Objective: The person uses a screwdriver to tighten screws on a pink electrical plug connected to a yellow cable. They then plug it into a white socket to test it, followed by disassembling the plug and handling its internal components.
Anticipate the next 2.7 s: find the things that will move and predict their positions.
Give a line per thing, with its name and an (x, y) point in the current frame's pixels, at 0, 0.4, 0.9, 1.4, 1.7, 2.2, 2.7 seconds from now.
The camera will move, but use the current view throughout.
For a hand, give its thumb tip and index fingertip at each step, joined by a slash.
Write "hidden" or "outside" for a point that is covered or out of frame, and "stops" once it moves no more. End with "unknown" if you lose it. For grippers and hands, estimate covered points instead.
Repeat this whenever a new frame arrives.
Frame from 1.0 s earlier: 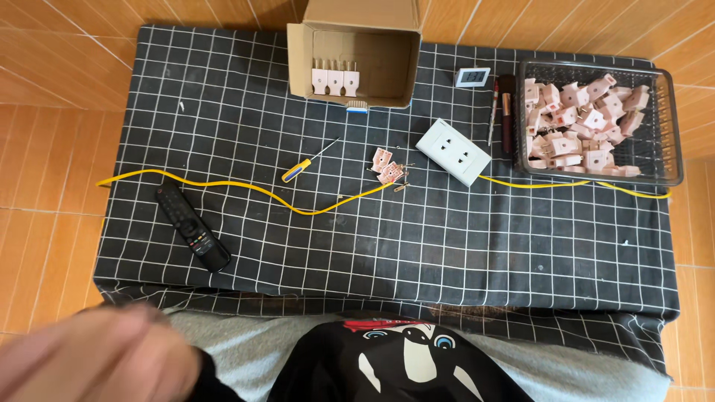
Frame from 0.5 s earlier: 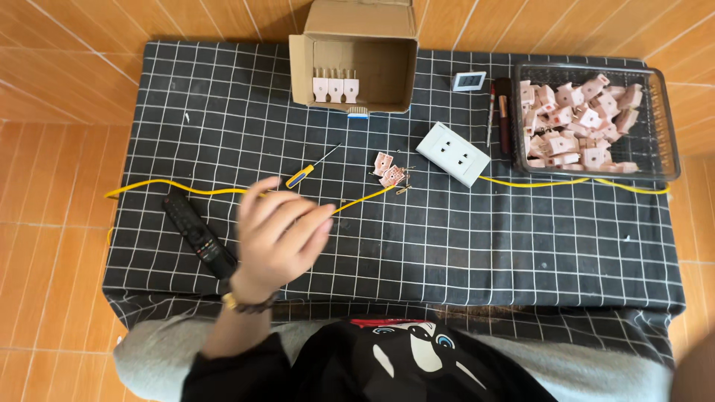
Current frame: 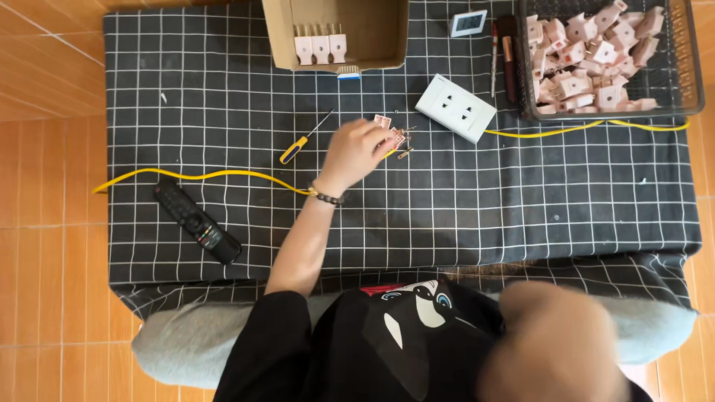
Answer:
yellow cable with metal plug pins: (255, 174) (258, 169) (269, 156) (271, 155) (268, 159) stops
left hand: (388, 141)/(389, 139) (389, 159)/(383, 148) (393, 147)/(390, 143) (398, 149)/(398, 144) (399, 151)/(396, 147) (396, 152)/(396, 148) (394, 147)/(393, 145)

